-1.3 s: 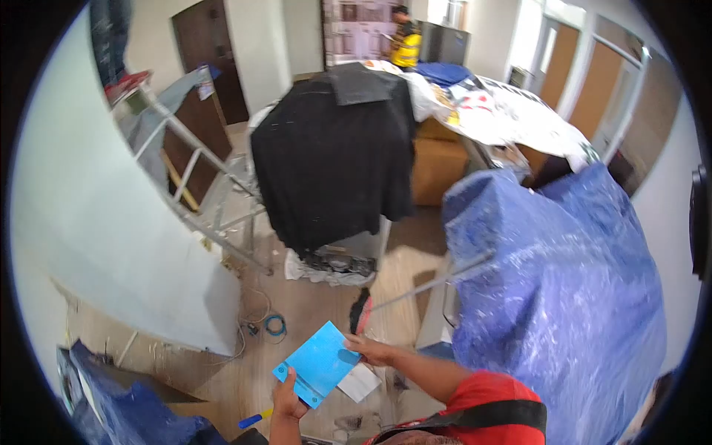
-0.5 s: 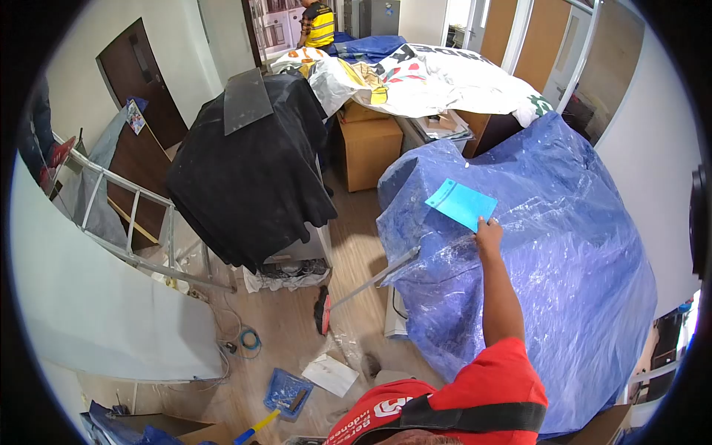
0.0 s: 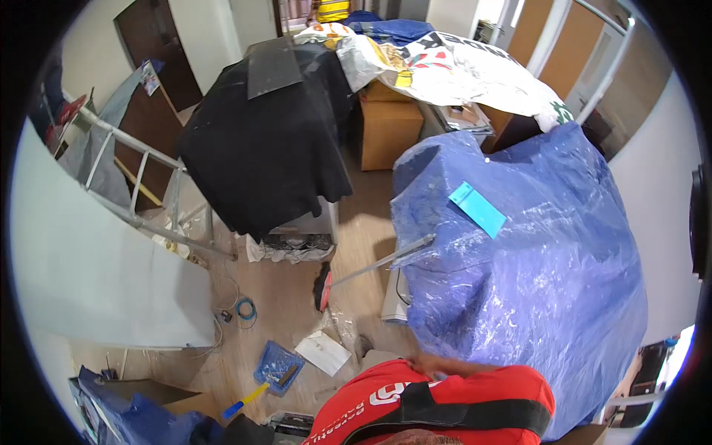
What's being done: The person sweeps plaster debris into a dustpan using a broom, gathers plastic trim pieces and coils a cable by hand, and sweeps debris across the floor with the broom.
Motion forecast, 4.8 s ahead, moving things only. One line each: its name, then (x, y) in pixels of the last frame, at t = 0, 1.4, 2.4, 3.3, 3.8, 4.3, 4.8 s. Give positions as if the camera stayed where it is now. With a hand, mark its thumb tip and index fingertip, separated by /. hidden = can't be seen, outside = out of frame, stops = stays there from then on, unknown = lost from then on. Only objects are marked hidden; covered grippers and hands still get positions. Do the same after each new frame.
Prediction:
left hand: (301, 394)/(297, 391) (298, 408)/(296, 404) (350, 426)/(348, 425) outside/(358, 442) (344, 431)/(342, 426) (288, 379)/(285, 379) (288, 365)/(285, 365)
right hand: (410, 360)/(412, 360) (427, 402)/(428, 399) (370, 399)/(373, 395) (380, 416)/(384, 407) (316, 380)/(318, 378) (312, 350)/(309, 339) (311, 344)/(306, 340)

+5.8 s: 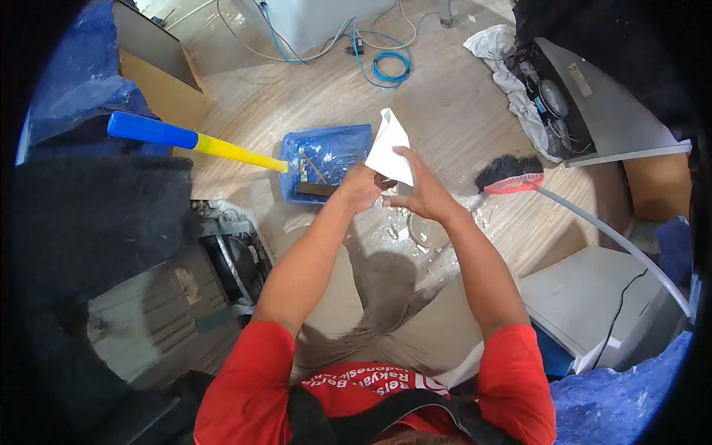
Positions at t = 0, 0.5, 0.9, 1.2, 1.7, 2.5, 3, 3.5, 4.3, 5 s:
white sheet of paper: (389, 150) (382, 170) (375, 167) (385, 166) (349, 151) (319, 165) (304, 158) hidden hidden hidden
round plasterboard disc: (428, 230) (428, 230) (428, 230) (428, 230) (424, 225) (437, 195) (400, 166) (339, 150) (319, 157) (319, 157)
left hand: (392, 169)/(400, 160) (358, 150)/(397, 151) (359, 147)/(383, 144) (361, 153)/(407, 158) (337, 135)/(333, 132) (323, 149)/(291, 151) (389, 167)/(386, 162) (331, 151)/(329, 147) (295, 177)/(280, 180) (214, 131)/(222, 141)
right hand: (393, 191)/(398, 155) (399, 178)/(390, 172) (365, 185)/(371, 157) (386, 146)/(394, 153) (428, 211)/(462, 216) (439, 190)/(446, 183) (425, 161)/(425, 156) (430, 161)/(436, 152) (606, 256)/(613, 226) (616, 233)/(619, 228)

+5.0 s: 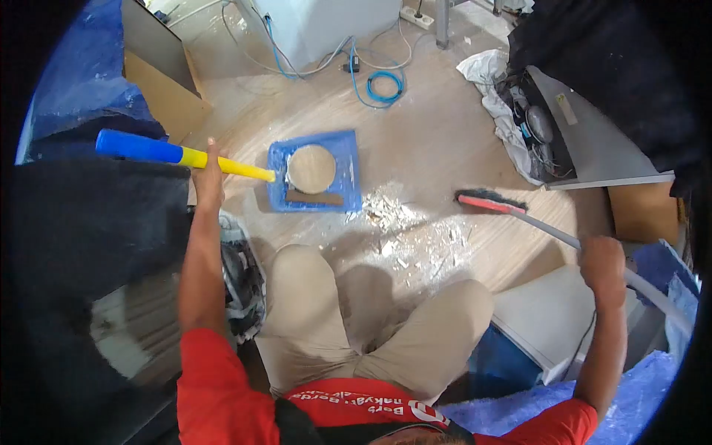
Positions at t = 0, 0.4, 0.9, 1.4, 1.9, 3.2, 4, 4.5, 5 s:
round plasterboard disc: (311, 169) (285, 117) (244, 84) (251, 98) (250, 97) (254, 95) (277, 172) (312, 175) (307, 165)
blue dustpan with yellow handle: (296, 172) (241, 112) (145, 67) (173, 83) (159, 90) (205, 45) (234, 143) (275, 141) (273, 136)
red broom with grey handle: (556, 233) (564, 239) (395, 295) (337, 274) (317, 279) (424, 290) (450, 253) (506, 229) (512, 291)
left hand: (216, 140)/(221, 150) (141, 146)/(164, 155) (59, 190)/(87, 192) (59, 193)/(98, 196) (58, 195)/(98, 196) (52, 170)/(88, 169) (160, 164)/(167, 175) (216, 154)/(214, 167) (226, 149)/(220, 164)
right hand: (586, 255)/(590, 251) (611, 277)/(614, 263) (476, 347)/(467, 324) (378, 322)/(372, 298) (355, 314)/(350, 293) (475, 358)/(471, 338) (486, 338)/(484, 306) (508, 287)/(517, 269) (496, 367)/(513, 338)

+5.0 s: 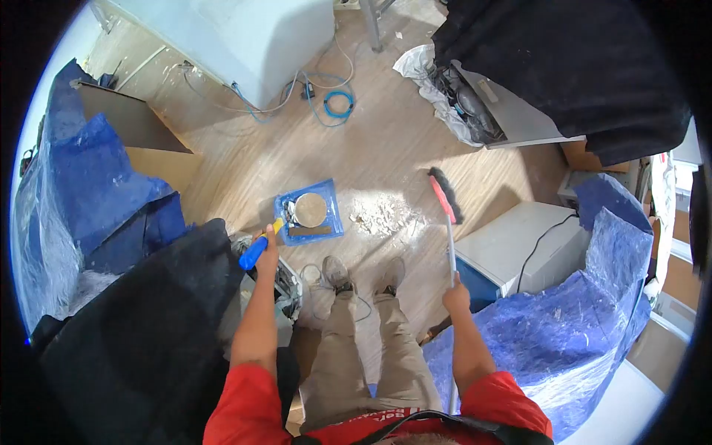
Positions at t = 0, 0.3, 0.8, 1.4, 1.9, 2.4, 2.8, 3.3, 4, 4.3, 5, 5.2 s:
round plasterboard disc: (310, 209) (313, 208) (326, 207) (314, 208) (308, 210) (301, 219) (301, 212) (351, 195) (300, 172) (299, 172) (304, 171) (305, 184)
blue dustpan with yellow handle: (296, 217) (298, 216) (310, 214) (301, 215) (300, 216) (290, 228) (290, 223) (346, 205) (300, 182) (300, 182) (305, 181) (308, 196)
red broom with grey handle: (452, 247) (410, 259) (410, 258) (405, 267) (356, 258) (354, 256) (404, 265) (437, 293) (416, 250) (395, 209) (369, 234) (391, 260)
left hand: (270, 228)/(267, 233) (275, 223)/(271, 231) (285, 222)/(281, 228) (287, 218)/(282, 222) (282, 221)/(276, 226) (271, 239)/(270, 246) (247, 245)/(250, 245) (276, 240)/(281, 239) (222, 248)/(232, 241) (219, 256)/(230, 247) (231, 271)/(244, 259) (236, 291)/(249, 277)
right hand: (447, 294)/(456, 275) (425, 307)/(428, 288) (429, 311)/(433, 289) (409, 298)/(417, 281) (383, 310)/(385, 285) (384, 298)/(381, 274) (430, 329)/(431, 309) (442, 323)/(446, 313) (425, 292)/(431, 274) (406, 246)/(409, 227) (395, 273)/(393, 255) (420, 301)/(419, 283)

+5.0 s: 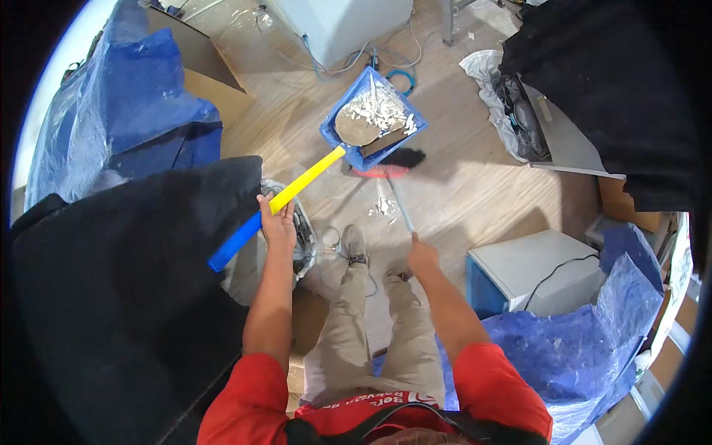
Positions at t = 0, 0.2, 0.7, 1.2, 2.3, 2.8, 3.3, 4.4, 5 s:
round plasterboard disc: (357, 123) (356, 135) (344, 130) (324, 142) (324, 180) (338, 190) (333, 195) (322, 205) (348, 209)
blue dustpan with yellow handle: (356, 133) (356, 146) (347, 141) (326, 151) (320, 185) (333, 195) (327, 202) (315, 210) (344, 218)
red broom with grey handle: (400, 206) (416, 236) (363, 255) (415, 255) (470, 262) (421, 251) (403, 245) (378, 246) (459, 272)
left hand: (257, 198)/(273, 193) (257, 217)/(273, 210) (239, 229)/(256, 219) (231, 228)/(247, 218) (262, 210)/(265, 210) (319, 203)/(315, 206) (303, 219)/(302, 220) (292, 223)/(289, 222) (270, 251)/(280, 251)
right hand: (416, 251)/(419, 233) (432, 285)/(436, 267) (379, 290)/(382, 275) (430, 294)/(432, 285) (472, 303)/(479, 289) (419, 272)/(426, 259) (420, 298)/(424, 272) (402, 304)/(406, 278) (461, 309)/(471, 290)

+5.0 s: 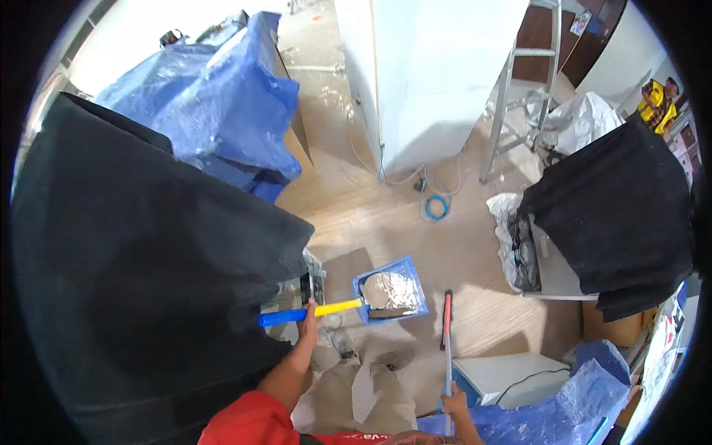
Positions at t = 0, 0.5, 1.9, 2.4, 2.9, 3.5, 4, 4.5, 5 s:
round plasterboard disc: (382, 290) (381, 257) (257, 6) (206, 20) (198, 23) (193, 17) (202, 8) outside outside
blue dustpan with yellow handle: (376, 296) (376, 270) (255, 13) (204, 25) (196, 26) (191, 20) (200, 10) outside outside
red broom with grey handle: (448, 363) (459, 343) (431, 190) (364, 136) (324, 91) (315, 62) (309, 37) (321, 25) (323, 22)
left hand: (309, 300)/(314, 304) (253, 282)/(280, 292) unknown
right hand: (444, 392)/(454, 379) (461, 375)/(461, 371) (460, 202)/(460, 205) (373, 146)/(376, 148) (322, 96)/(324, 98) (317, 64)/(318, 66) (308, 37)/(309, 38) (323, 23)/(323, 23) (326, 16)/(327, 15)

